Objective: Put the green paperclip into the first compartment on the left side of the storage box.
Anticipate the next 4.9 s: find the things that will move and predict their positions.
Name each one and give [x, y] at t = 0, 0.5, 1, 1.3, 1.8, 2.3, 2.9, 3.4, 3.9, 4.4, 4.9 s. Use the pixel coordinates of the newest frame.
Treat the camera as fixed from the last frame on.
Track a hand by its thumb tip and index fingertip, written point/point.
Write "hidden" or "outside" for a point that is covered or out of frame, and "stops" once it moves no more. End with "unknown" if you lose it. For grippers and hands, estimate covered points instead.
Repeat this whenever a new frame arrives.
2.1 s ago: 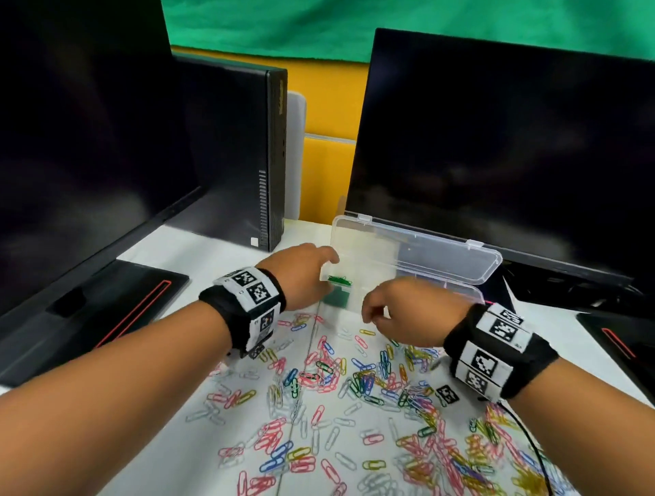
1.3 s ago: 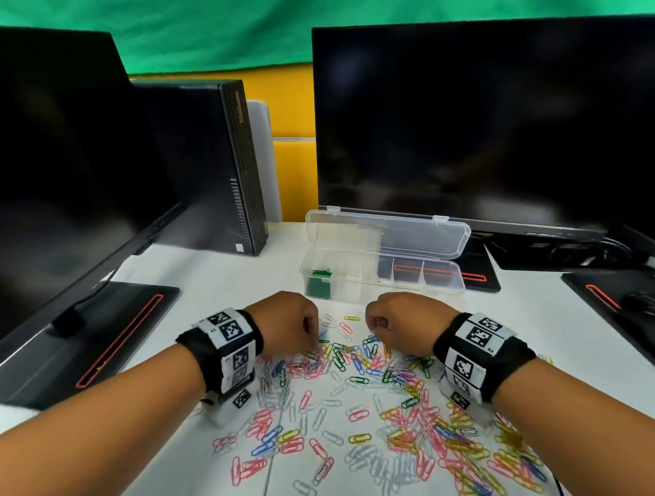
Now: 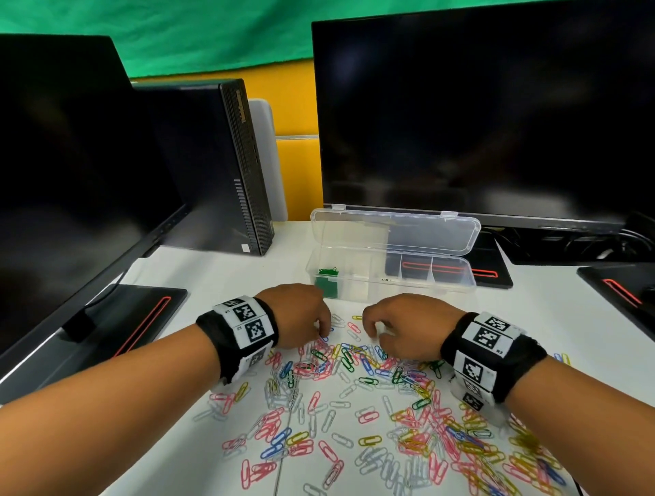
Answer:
left hand: [321, 331]/[328, 334] [321, 355]/[323, 351] [323, 334]/[335, 332] [354, 358]/[355, 350] [346, 325]/[341, 329] [337, 328]/[344, 325] [331, 324]/[322, 338] [336, 317]/[335, 326] [319, 254]/[322, 236] [297, 281]/[322, 264] [273, 316]/[282, 318]
right hand: [380, 336]/[373, 336] [368, 347]/[343, 347] [357, 352]/[353, 342] [384, 336]/[381, 344] [389, 338]/[392, 342] [394, 347]/[398, 352] [389, 324]/[395, 326] [382, 312]/[393, 317] [345, 278]/[353, 283] [349, 249]/[331, 246] [362, 285]/[364, 289]

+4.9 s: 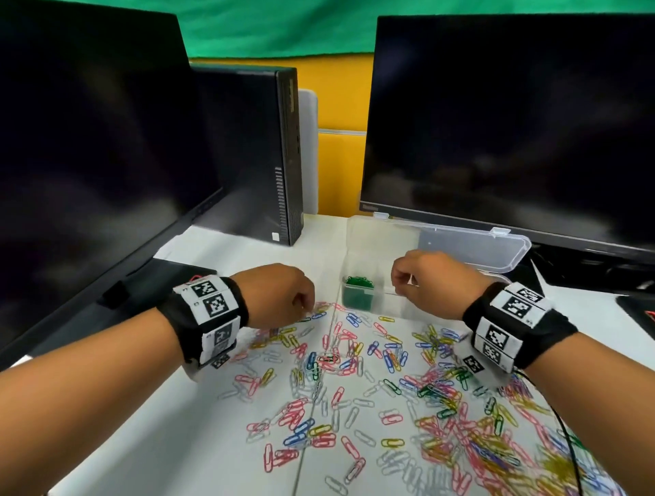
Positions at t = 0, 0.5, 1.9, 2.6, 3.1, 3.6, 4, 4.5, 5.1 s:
green paperclip: [315, 374] [315, 374] [315, 371] [253, 278] hidden hidden hidden hidden hidden
bunch of green paperclips: hidden hidden hidden hidden hidden hidden [469, 332] [465, 369] [476, 367]
left hand: [304, 307]/[312, 309] [293, 340]/[304, 343] [313, 373]/[326, 368] [265, 272]/[243, 274] [278, 290]/[289, 297] [272, 319]/[271, 324] [267, 327]/[258, 325] [308, 318]/[300, 314] [304, 320]/[303, 317]
right hand: [395, 287]/[397, 290] [338, 346]/[325, 344] [335, 342]/[337, 342] [392, 383]/[379, 379] [400, 392]/[399, 389] [392, 363]/[406, 373] [472, 334]/[455, 331] [456, 378]/[455, 389] [420, 386]/[427, 395]

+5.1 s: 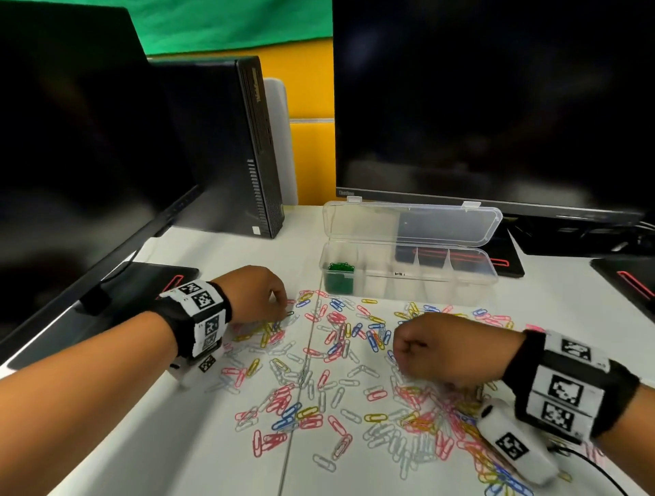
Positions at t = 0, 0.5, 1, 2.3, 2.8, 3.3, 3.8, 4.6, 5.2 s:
bunch of green paperclips: [452, 338] [461, 336] hidden [375, 250] hidden hidden hidden hidden hidden
left hand: [287, 310]/[286, 307] [301, 289]/[285, 298] [402, 351]/[399, 355] [342, 229]/[342, 229] [343, 232]/[351, 229] [416, 356]/[416, 360] [418, 351]/[411, 358] [414, 342]/[451, 345] [401, 321]/[406, 324]
right hand: [401, 361]/[407, 369] [444, 327]/[440, 315] [426, 337]/[428, 342] [369, 242]/[357, 241] [367, 255]/[361, 259] [442, 365]/[448, 352] [479, 362]/[477, 368] [464, 331]/[467, 345] [469, 328]/[446, 338]

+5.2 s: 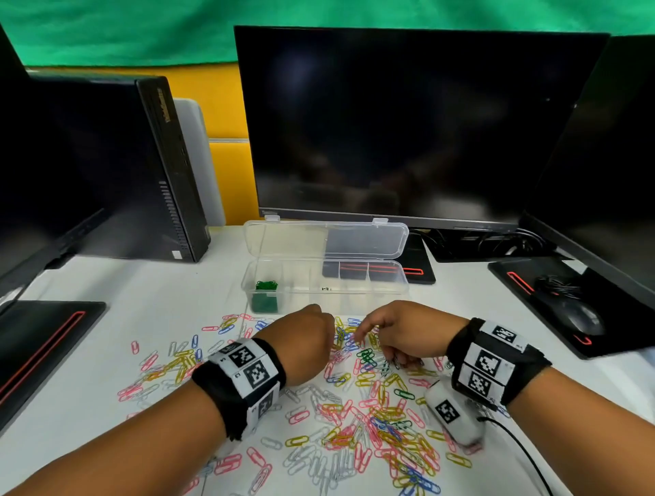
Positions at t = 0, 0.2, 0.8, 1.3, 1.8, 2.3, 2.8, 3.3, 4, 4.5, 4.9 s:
left hand: [323, 338]/[329, 340] [339, 355]/[343, 352] [338, 351]/[340, 355] [346, 364]/[364, 364] [332, 341]/[337, 337] [312, 334]/[315, 327] [364, 359]/[350, 360] [355, 351]/[348, 355] [337, 350]/[332, 357] [354, 362]/[345, 360] [283, 275]/[280, 276]
right hand: [385, 337]/[366, 349] [373, 333]/[380, 338] [361, 326]/[366, 332] [364, 353]/[355, 355] [358, 350]/[364, 354] [359, 340]/[369, 346] [404, 373]/[410, 376] [402, 379]/[409, 381] [410, 384]/[411, 387] [398, 332]/[409, 327] [350, 295]/[346, 281]

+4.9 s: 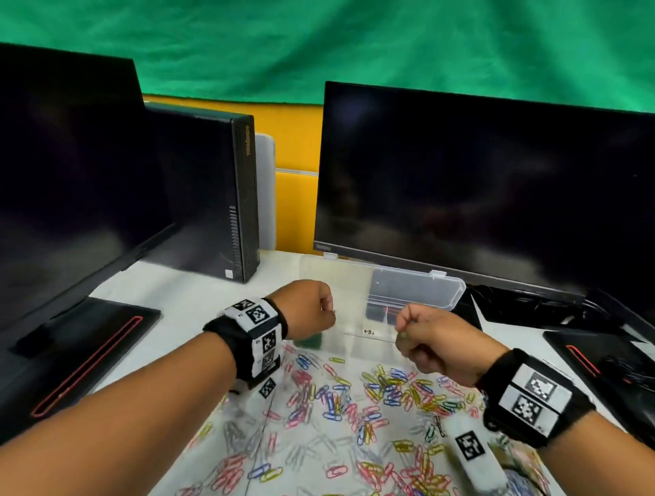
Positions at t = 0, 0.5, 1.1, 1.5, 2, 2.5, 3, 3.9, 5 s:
green paperclip: hidden hidden [455, 436] [455, 436] [455, 436] [440, 431] [442, 433] hidden hidden
left hand: [333, 313]/[330, 314] [303, 305]/[315, 285] [418, 407]/[432, 410] [425, 413]/[442, 412] [415, 409]/[432, 416] [412, 410]/[413, 416] [422, 424]/[422, 419] [427, 416]/[436, 423] [405, 401]/[407, 406]
right hand: [403, 348]/[399, 331] [320, 286]/[315, 290] [473, 409]/[459, 407] [469, 401]/[463, 401] [463, 392]/[461, 393] [450, 388]/[441, 389] [446, 397]/[455, 402] [452, 425]/[456, 426] [455, 436]/[448, 435]

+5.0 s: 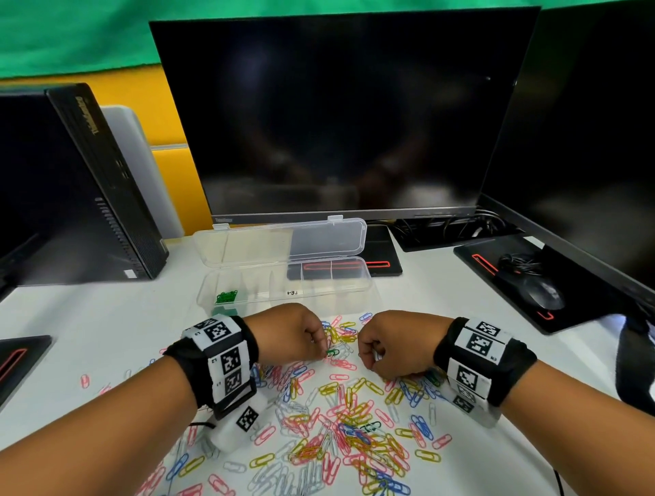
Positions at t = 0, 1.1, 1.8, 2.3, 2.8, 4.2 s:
left hand: [325, 348]/[328, 353] [207, 272]/[210, 276] [198, 289]/[213, 294] [221, 303]/[238, 300] [372, 364]/[419, 369] [375, 331]/[388, 337]
right hand: [373, 365]/[368, 367] [306, 279]/[309, 286] [206, 263]/[215, 269] [323, 295]/[314, 303] [423, 347]/[418, 355] [458, 318]/[462, 308]

